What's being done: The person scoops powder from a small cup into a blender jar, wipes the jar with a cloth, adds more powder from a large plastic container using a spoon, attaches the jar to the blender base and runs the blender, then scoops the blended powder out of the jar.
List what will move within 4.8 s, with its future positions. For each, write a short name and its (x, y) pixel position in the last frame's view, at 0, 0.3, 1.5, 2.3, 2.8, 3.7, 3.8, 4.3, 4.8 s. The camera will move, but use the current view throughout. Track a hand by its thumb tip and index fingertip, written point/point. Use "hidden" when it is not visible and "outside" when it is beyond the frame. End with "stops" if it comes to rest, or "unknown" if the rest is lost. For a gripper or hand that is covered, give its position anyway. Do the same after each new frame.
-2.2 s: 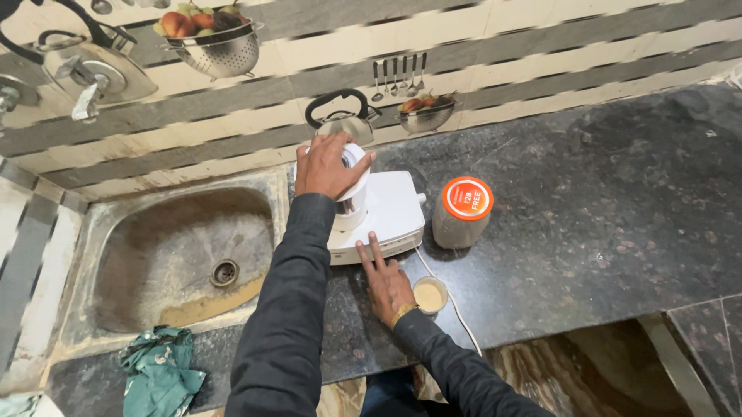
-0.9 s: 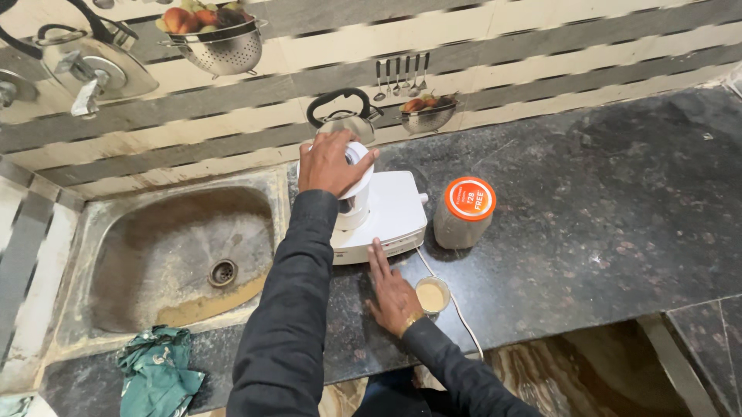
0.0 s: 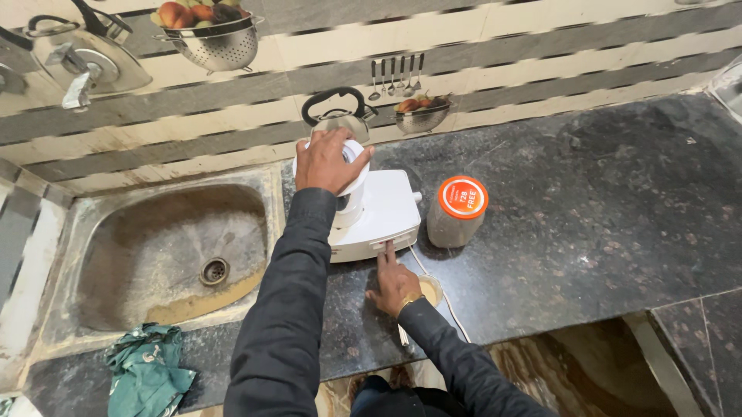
right hand: (370, 292)/(383, 248) (358, 286)/(362, 241) (373, 294)/(363, 237) (373, 294)/(364, 239) (370, 294)/(363, 239) (372, 290)/(382, 249) (371, 291)/(382, 249) (366, 293)/(375, 257) (369, 304)/(367, 242)

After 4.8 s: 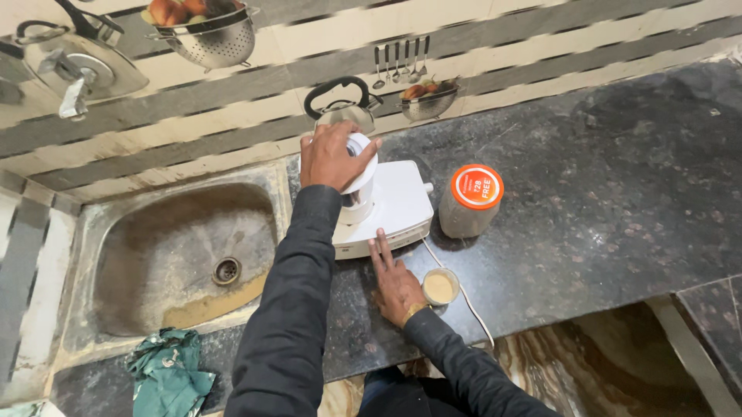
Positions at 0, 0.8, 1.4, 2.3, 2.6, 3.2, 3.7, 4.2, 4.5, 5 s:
right hand: (380, 299)/(376, 237) (376, 296)/(375, 238) (377, 295)/(374, 236) (377, 293)/(375, 237) (379, 294)/(379, 241) (393, 282)/(402, 245) (390, 279)/(408, 246) (365, 287)/(367, 232) (371, 295)/(367, 235) (376, 295)/(367, 236)

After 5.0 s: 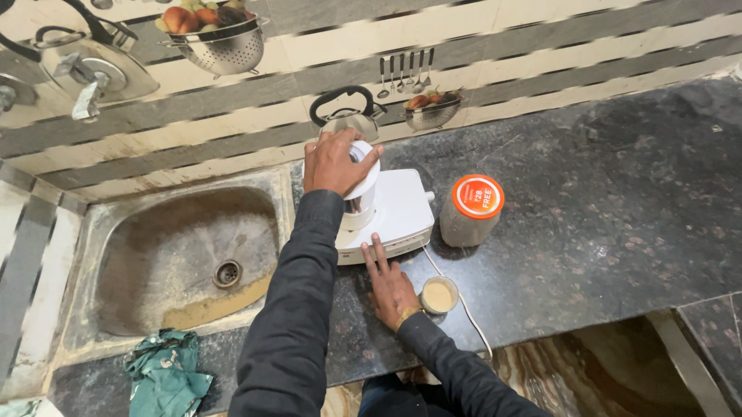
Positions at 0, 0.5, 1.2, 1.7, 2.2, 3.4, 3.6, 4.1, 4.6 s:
right hand: (378, 302)/(369, 243) (381, 299)/(369, 242) (381, 298)/(368, 241) (375, 299)/(370, 241) (375, 302)/(376, 245) (374, 284)/(386, 253) (366, 291)/(369, 238) (379, 299)/(369, 240) (371, 297)/(368, 239)

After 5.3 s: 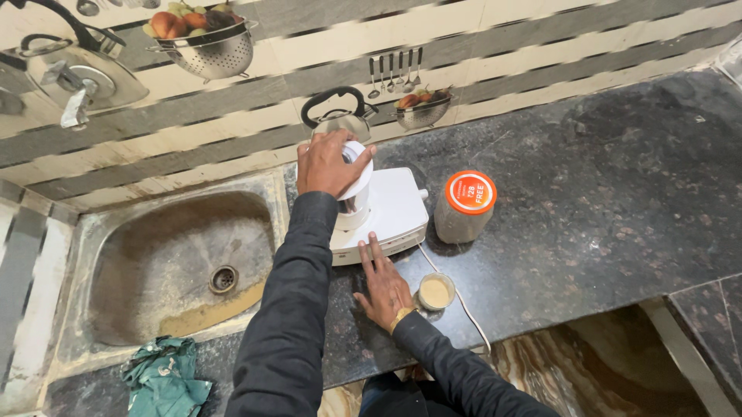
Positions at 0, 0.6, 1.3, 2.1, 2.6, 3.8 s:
right hand: (357, 298)/(365, 239) (356, 294)/(365, 241) (379, 292)/(391, 256) (364, 289)/(367, 247) (365, 297)/(364, 243) (361, 299)/(365, 245)

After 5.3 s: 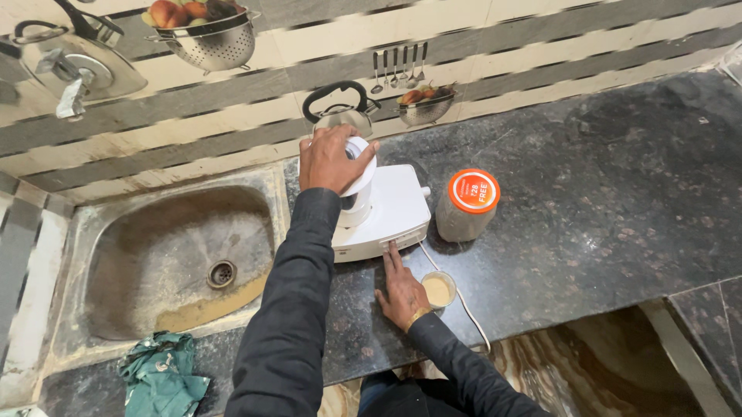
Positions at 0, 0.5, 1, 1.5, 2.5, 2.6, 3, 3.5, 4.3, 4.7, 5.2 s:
steel blender jar with white base: (351, 197) (350, 199) (355, 204) (356, 220) (348, 310) (345, 310) (344, 305) (350, 301) (348, 302) (348, 297) (362, 297)
white round blender jar lid: (345, 164) (339, 167) (343, 170) (348, 193) (362, 296) (357, 296) (351, 295) (353, 297) (349, 295) (348, 294) (492, 300)
left hand: (376, 148)/(357, 143) (375, 149)/(355, 142) (371, 146)/(352, 142) (376, 167)/(351, 153) (346, 338)/(320, 298) (354, 339)/(319, 290) (357, 323)/(334, 271) (367, 327)/(341, 272) (366, 326)/(344, 274) (370, 320)/(343, 277) (376, 331)/(346, 274)
right hand: (379, 295)/(390, 251) (371, 309)/(380, 270) (378, 321)/(383, 286) (353, 253)/(395, 181) (346, 333)/(366, 264) (342, 325)/(366, 260) (327, 322)/(356, 260) (313, 296)/(350, 261) (316, 289)/(345, 262) (324, 291)/(359, 265) (480, 304)/(501, 306)

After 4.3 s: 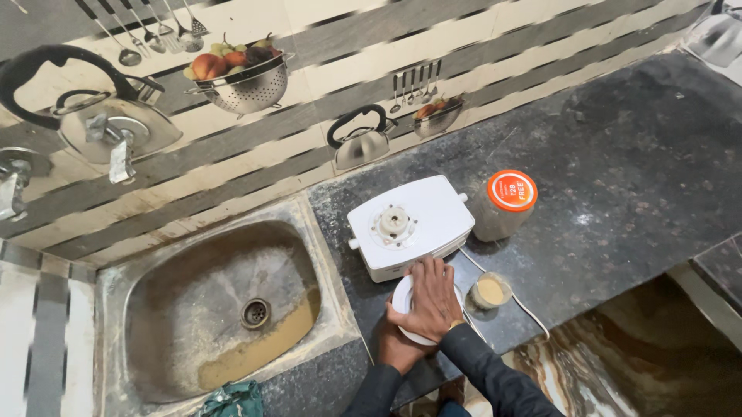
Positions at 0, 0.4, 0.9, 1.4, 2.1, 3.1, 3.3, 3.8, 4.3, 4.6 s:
steel blender jar with white base: (417, 315) (415, 311) (430, 308) (428, 307) (461, 343) (446, 310) (446, 311) (447, 312) stops
white round blender jar lid: (425, 308) (433, 307) (559, 286) (542, 285) stops
metal spoon: (478, 312) (478, 312) (478, 312) (478, 312) (478, 312) (507, 314) (514, 317) (459, 298) (453, 299) (449, 308)
left hand: (442, 336)/(406, 289) (442, 329)/(404, 291) (453, 339)/(408, 288) (452, 344)/(400, 281) (472, 372)/(452, 329) (458, 337)/(429, 286) (459, 340)/(430, 285) (458, 348)/(432, 283) stops
right hand: (390, 309)/(413, 276) (405, 309)/(437, 276) (547, 293)/(568, 291) (519, 321)/(526, 313) (481, 321)/(483, 319) (517, 340)/(515, 333) (533, 344)/(528, 333) (474, 313)/(464, 297) (484, 311)/(466, 299) (469, 318)/(456, 304)

